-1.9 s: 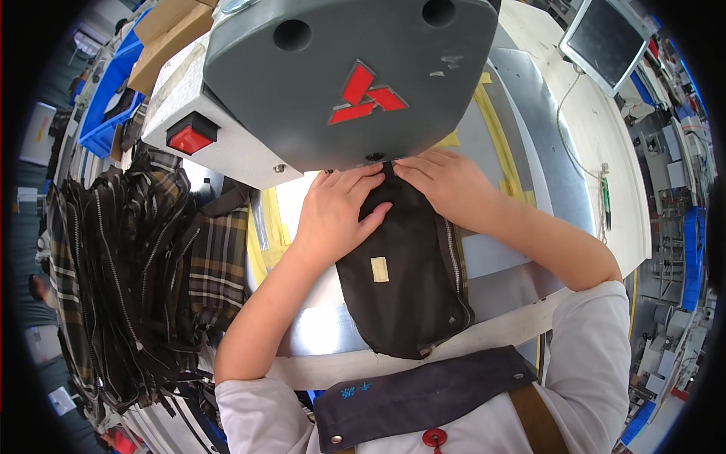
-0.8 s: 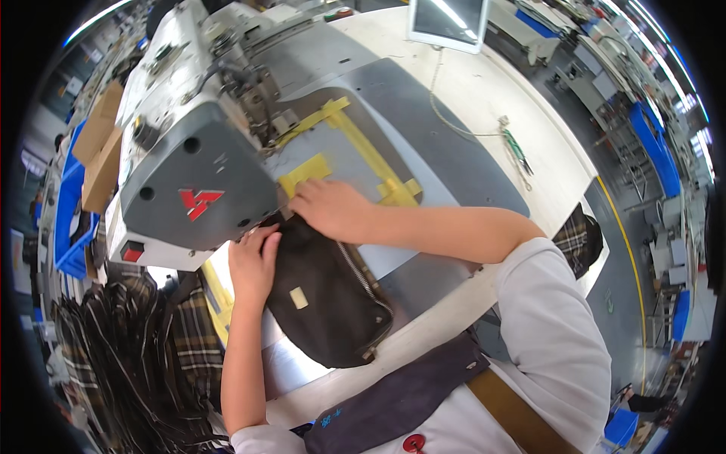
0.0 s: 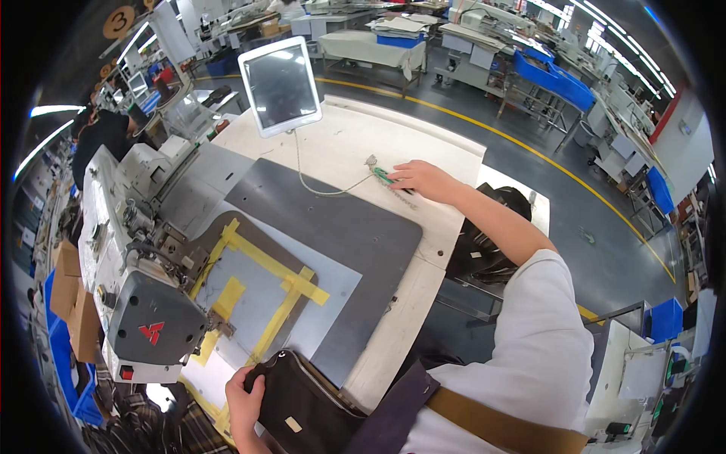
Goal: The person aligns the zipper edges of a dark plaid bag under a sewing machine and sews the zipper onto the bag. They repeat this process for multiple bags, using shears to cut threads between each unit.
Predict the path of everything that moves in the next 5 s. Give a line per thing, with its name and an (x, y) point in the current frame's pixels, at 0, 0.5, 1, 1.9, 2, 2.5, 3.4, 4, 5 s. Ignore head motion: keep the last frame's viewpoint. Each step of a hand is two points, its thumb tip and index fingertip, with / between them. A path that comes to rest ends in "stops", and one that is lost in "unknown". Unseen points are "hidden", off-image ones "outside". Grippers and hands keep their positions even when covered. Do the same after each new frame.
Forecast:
dark zippered bag with gold label: (306, 406) (303, 408) (305, 411) (306, 412) (305, 414) (303, 405) (290, 399) (288, 396) (293, 393)
green thread snips on a cord: (391, 180) (406, 176) (372, 192) (259, 342) (260, 327) (301, 232) stops
left hand: (261, 378)/(258, 372) (258, 378)/(256, 372) (257, 374)/(253, 371) (274, 376)/(274, 371) (271, 376)/(273, 371) (254, 365)/(258, 364) (243, 388)/(237, 393) (266, 402)/(247, 372) (244, 356)/(232, 343)
right hand: (409, 182)/(393, 185) (417, 186)/(407, 181) (373, 207)/(370, 198) (269, 344)/(267, 331) (265, 329)/(267, 315) (284, 327)/(278, 314) (280, 371)/(264, 354) (279, 376)/(261, 363) (257, 342)/(252, 330)

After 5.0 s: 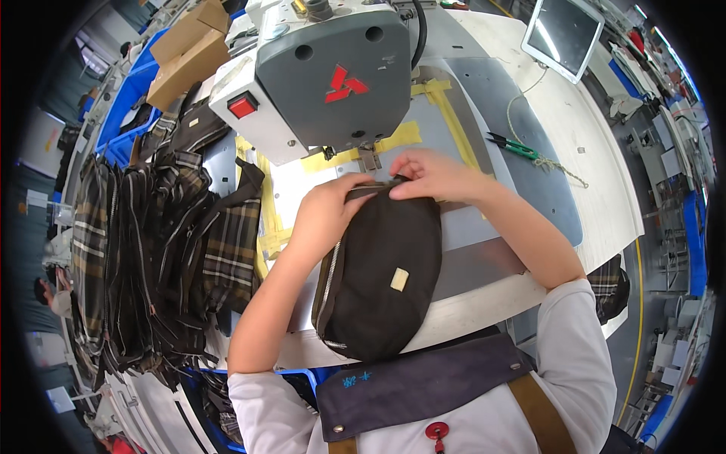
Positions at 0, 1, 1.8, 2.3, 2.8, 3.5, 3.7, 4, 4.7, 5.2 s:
dark zippered bag with gold label: (379, 270) (404, 270) stops
left hand: (368, 199)/(363, 177) (375, 199)/(373, 197) (369, 203)/(365, 199) (372, 200)/(369, 202) (379, 209)/(374, 198) (376, 213)/(378, 205) (373, 215)/(380, 207) (375, 215)/(379, 209) (372, 213)/(367, 204) (378, 210)/(369, 207)
right hand: (393, 197)/(393, 182) (387, 187)/(384, 185) (391, 203)/(388, 197) (393, 208)/(392, 204) (397, 203)/(396, 197) (396, 206)/(393, 195) (394, 196)/(384, 179) (386, 197)/(385, 191) (395, 209)/(392, 205) (386, 210)/(389, 197)

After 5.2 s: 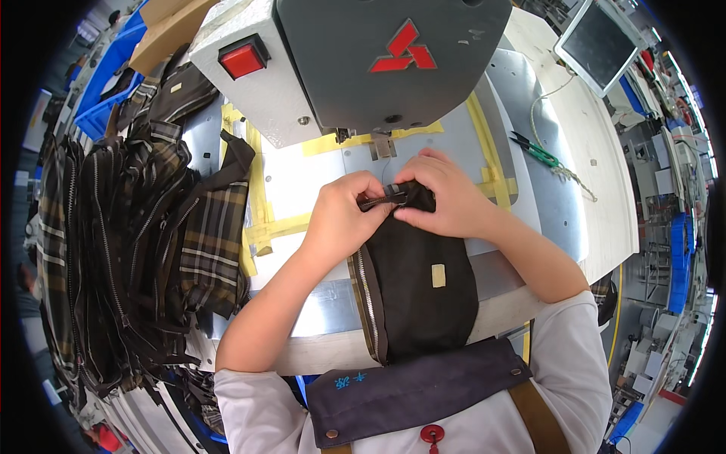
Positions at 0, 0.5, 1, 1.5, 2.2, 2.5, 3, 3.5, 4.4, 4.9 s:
right hand: (398, 206)/(403, 191) (396, 199)/(399, 185) (397, 197)/(403, 185) (411, 209)/(403, 207) (406, 210)/(401, 206) (397, 203)/(400, 190) (402, 207)/(401, 194) (402, 201)/(406, 196) (395, 193)/(402, 187) (391, 188)/(398, 183)

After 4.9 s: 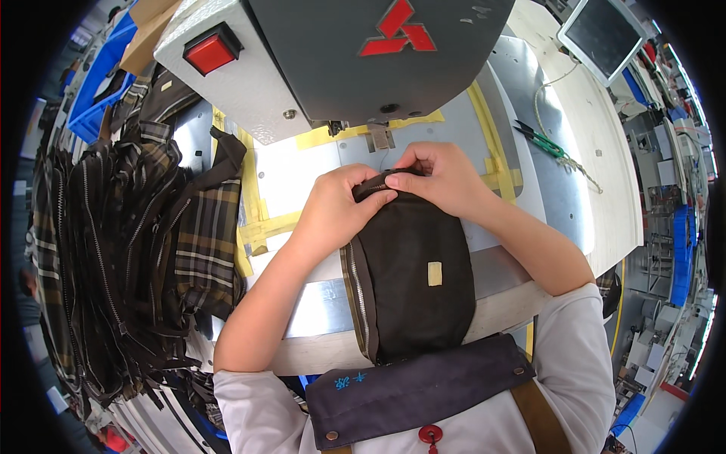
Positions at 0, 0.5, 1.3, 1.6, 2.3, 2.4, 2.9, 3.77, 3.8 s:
dark zippered bag with gold label: (407, 270) (404, 270) (407, 271) (398, 257) (400, 236) (402, 236) (405, 240) (416, 236) (415, 236)
left hand: (389, 195)/(376, 192) (383, 187)/(376, 190) (382, 184)/(378, 182) (363, 158)/(357, 160) (358, 136)/(358, 133) (358, 143)/(364, 136) (353, 161)/(374, 144) (380, 170)/(387, 145) (381, 172)/(389, 146)
right hand: (390, 181)/(397, 176) (391, 177)/(394, 175) (397, 175)/(401, 172) (385, 154)/(395, 152) (390, 132)/(393, 128) (390, 133)/(394, 130) (389, 135)/(394, 134) (391, 129)/(395, 122) (392, 130)/(397, 124)

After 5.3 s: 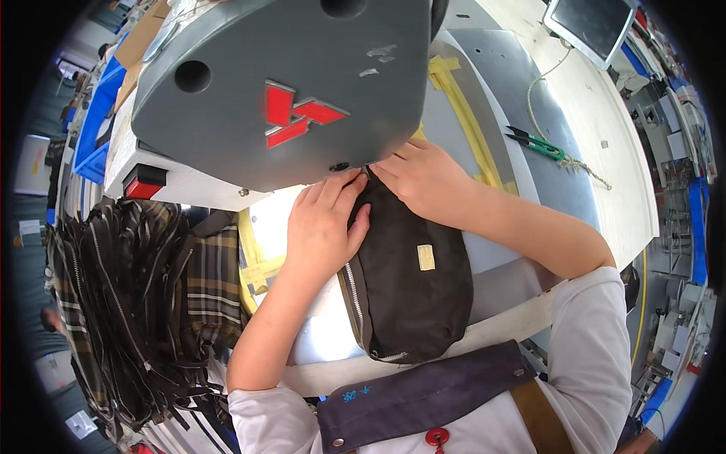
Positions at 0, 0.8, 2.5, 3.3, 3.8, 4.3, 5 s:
dark zippered bag with gold label: (408, 267) (407, 266) (403, 267) (401, 259) (405, 258) (418, 277) (417, 318)
left hand: (362, 208)/(364, 179) (361, 207)/(361, 179) (361, 212)/(359, 182) (357, 202)/(354, 173) (361, 201)/(358, 173) (372, 223)/(372, 196) (382, 264)/(380, 248)
right hand: (394, 184)/(389, 172) (395, 180)/(391, 168) (396, 186)/(382, 167) (393, 173)/(381, 158) (401, 175)/(386, 158) (413, 197)/(395, 183) (535, 145)/(536, 129)

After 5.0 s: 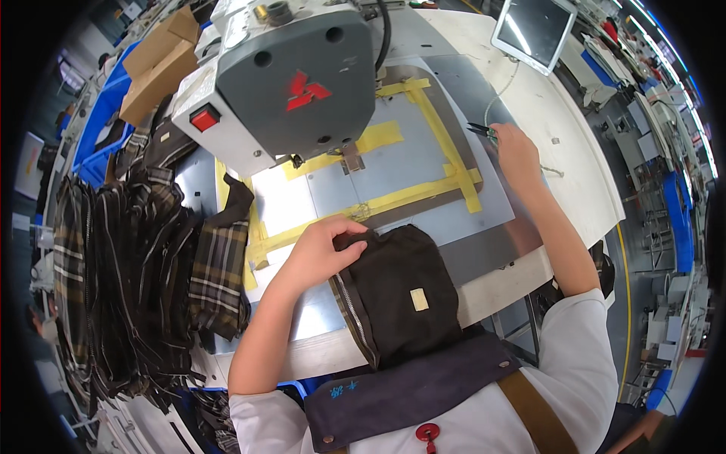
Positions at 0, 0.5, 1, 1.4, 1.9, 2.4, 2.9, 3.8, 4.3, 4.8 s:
dark zippered bag with gold label: (397, 295) (394, 293) (394, 295) (395, 290) (397, 287) (396, 286) (364, 281) (346, 295) (365, 290) (392, 281)
green thread snips on a cord: (492, 135) (380, 186) (413, 175) (424, 171) stops
left hand: (363, 246)/(361, 234) (361, 246)/(363, 236) (364, 251)/(365, 239) (364, 245)/(357, 237) (365, 241)/(356, 227) (363, 237)/(351, 219) (341, 228)/(331, 220) (347, 243)/(342, 226) (351, 242)/(347, 235) (356, 230)/(344, 199)
right hand: (491, 146)/(490, 132) (381, 199)/(387, 186) (405, 184)/(410, 172) (374, 231)/(374, 225) (370, 222)/(375, 225) (368, 223)/(376, 225) (362, 216)/(367, 225) (362, 232)/(371, 236) (376, 253)/(373, 252) (420, 258)/(413, 237)

